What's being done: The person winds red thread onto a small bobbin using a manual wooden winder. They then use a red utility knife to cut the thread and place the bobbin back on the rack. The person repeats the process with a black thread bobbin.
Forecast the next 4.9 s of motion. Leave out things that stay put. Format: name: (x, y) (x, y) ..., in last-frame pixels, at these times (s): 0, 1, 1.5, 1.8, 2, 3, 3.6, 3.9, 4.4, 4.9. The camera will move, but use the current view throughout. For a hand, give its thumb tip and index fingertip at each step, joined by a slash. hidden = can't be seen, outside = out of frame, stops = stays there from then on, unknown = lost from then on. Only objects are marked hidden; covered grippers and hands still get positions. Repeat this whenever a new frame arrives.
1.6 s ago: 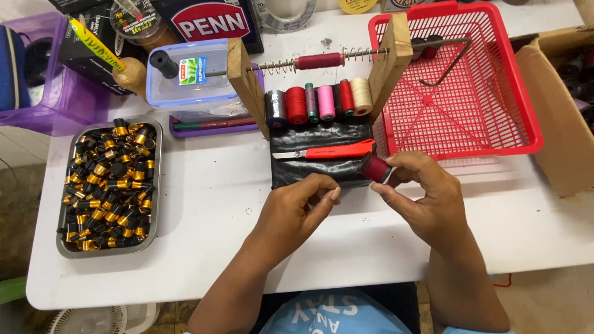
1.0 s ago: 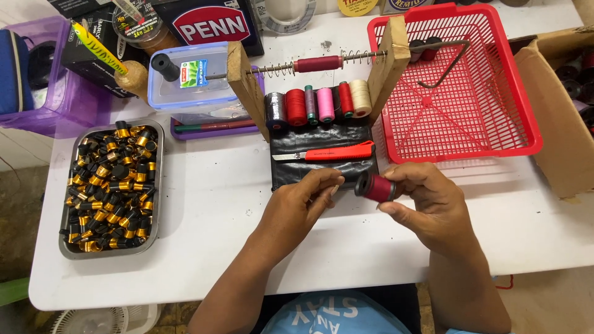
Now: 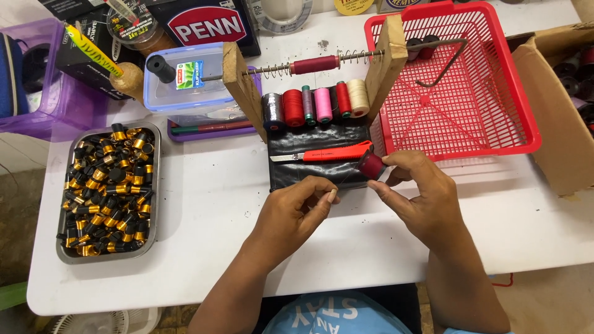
small black bobbin of dark red thread: (372, 166) (374, 182) (343, 209) (361, 173) (364, 170) (374, 187) (360, 176) (373, 159) (375, 173) (370, 193)
left hand: (332, 195)/(337, 190) (328, 188)/(335, 165) (323, 185)/(325, 173) (331, 193)/(332, 189) (331, 192)/(334, 186) (327, 190)/(334, 170) (316, 188)/(318, 184) (324, 194)/(328, 190) (326, 191)/(333, 179) (325, 189)/(329, 169)
right hand: (374, 181)/(385, 158) (386, 201)/(389, 172) (354, 224)/(348, 197) (364, 192)/(369, 165) (367, 186)/(375, 161) (384, 206)/(386, 175) (364, 193)/(366, 167) (376, 177)/(388, 155) (383, 192)/(390, 165) (382, 212)/(381, 182)

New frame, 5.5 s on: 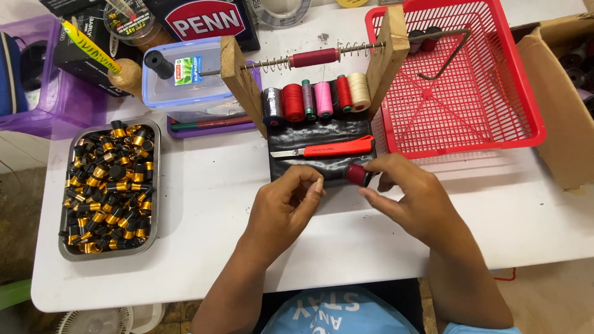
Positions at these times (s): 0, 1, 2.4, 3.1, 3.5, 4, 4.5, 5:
small black bobbin of dark red thread: (357, 174) (372, 158) (373, 195) (362, 169) (368, 163) (376, 168) (378, 172) (345, 212)
left hand: (321, 184)/(324, 184) (333, 193)/(338, 186) (329, 189)/(336, 168) (327, 192)/(330, 187) (331, 192)/(334, 186) (333, 190)/(337, 168) (332, 190)/(338, 170) (314, 180)/(320, 170)
right hand: (362, 192)/(362, 166) (381, 174)/(388, 152) (381, 209)/(378, 178) (366, 187)/(373, 161) (372, 181)/(381, 157) (382, 186)/(390, 159) (386, 188)/(387, 163) (355, 228)/(347, 201)

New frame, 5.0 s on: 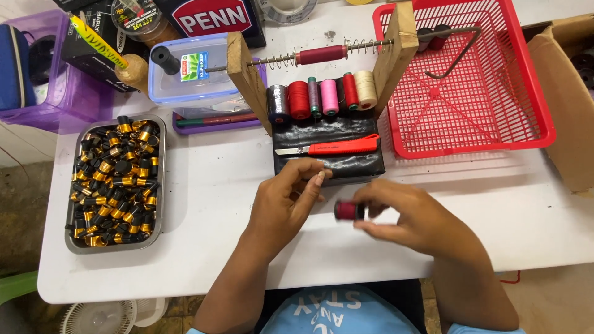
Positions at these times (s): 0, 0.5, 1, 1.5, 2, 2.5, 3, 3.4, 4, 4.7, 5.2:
small black bobbin of dark red thread: (349, 211) (368, 162) (377, 165) (371, 170) (371, 169) (380, 166) (377, 170) (378, 159) (377, 161) stops
left hand: (319, 177)/(325, 168) (332, 192)/(335, 189) (339, 194)/(341, 183) (350, 208)/(357, 165) (350, 209)/(356, 165) (347, 199)/(348, 192) (351, 195)/(354, 173) (351, 202)/(359, 163) (353, 211)/(362, 167) stops
right hand: (359, 227)/(352, 199) (372, 179)/(382, 156) (382, 183)/(392, 157) (374, 186)/(369, 161) (379, 184)/(377, 156) (390, 179)/(389, 158) (392, 172)/(383, 158) (394, 161)/(381, 144) (371, 173)/(372, 147) (379, 169)/(371, 149) (372, 181)/(375, 150)

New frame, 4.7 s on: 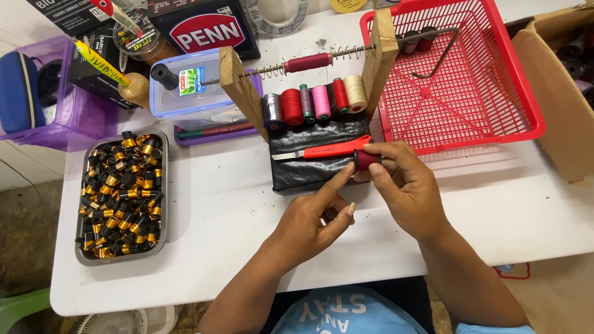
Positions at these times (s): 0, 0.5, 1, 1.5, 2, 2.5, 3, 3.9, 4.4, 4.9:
small black bobbin of dark red thread: (367, 161) (367, 164) (382, 154) (372, 190) (351, 176) (363, 161) (373, 162) (344, 223) (361, 162) (370, 161)
left hand: (350, 210)/(353, 164) (351, 211)/(354, 165) (346, 201)/(345, 158) (337, 190)/(337, 151) (320, 184)/(322, 175) (332, 191)/(333, 184) (338, 195)/(339, 162) (312, 177)/(301, 143) (328, 190)/(328, 183) (333, 189)/(335, 174)
right hand: (371, 167)/(363, 148) (366, 179)/(367, 150) (398, 161)/(389, 140) (387, 196)/(372, 173) (355, 191)/(353, 168) (370, 177)/(373, 154) (384, 177)/(387, 154) (354, 233)/(343, 213) (366, 177)/(367, 156) (377, 177)/(383, 154)

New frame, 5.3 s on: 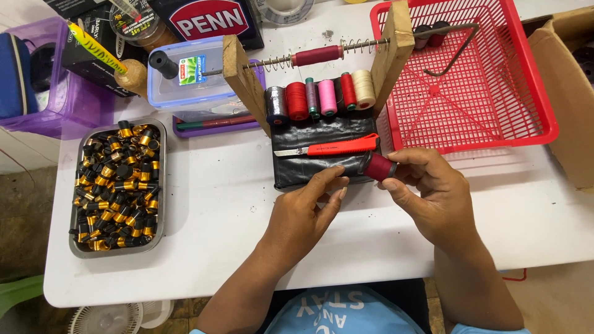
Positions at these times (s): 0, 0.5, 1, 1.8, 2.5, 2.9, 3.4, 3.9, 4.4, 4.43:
small black bobbin of dark red thread: (379, 167) (381, 168) (347, 222) (368, 177) (344, 211) (337, 210) (339, 215) (341, 210) (334, 218) (334, 218)
left hand: (340, 192)/(343, 168) (341, 190)/(345, 166) (327, 179)/(329, 176) (344, 209)/(350, 208) (320, 251)/(340, 206) (314, 235)/(331, 195) (312, 228)/(331, 195) (324, 211)/(331, 208) (325, 229)/(324, 203) (325, 228)/(325, 202)
right hand: (389, 183)/(393, 157) (391, 184)/(394, 158) (359, 231)/(349, 209) (374, 193)/(358, 160) (347, 221)/(356, 206) (352, 214)/(358, 208) (353, 221)/(356, 220) (348, 226)/(348, 226) (340, 232)/(345, 231) (340, 232)/(347, 227)

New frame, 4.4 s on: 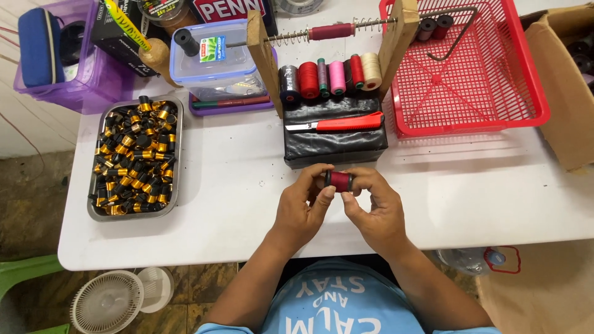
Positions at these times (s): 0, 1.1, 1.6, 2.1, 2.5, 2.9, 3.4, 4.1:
small black bobbin of dark red thread: (339, 182) (335, 200) (337, 208) (335, 210) (337, 215) (336, 219) (341, 232) (280, 280)
left hand: (330, 188)/(331, 169) (325, 199)/(333, 186) (327, 206)/(336, 194) (325, 210)/(334, 196) (326, 216)/(334, 201) (326, 218)/(333, 204) (332, 232)/(339, 217) (266, 277)/(286, 263)
right hand: (344, 196)/(351, 192) (332, 146)/(345, 163) (338, 108)/(360, 139) (359, 88)/(370, 127) (359, 83)/(371, 120) (359, 80)/(371, 117) (358, 84)/(370, 120) (368, 121)/(365, 114)

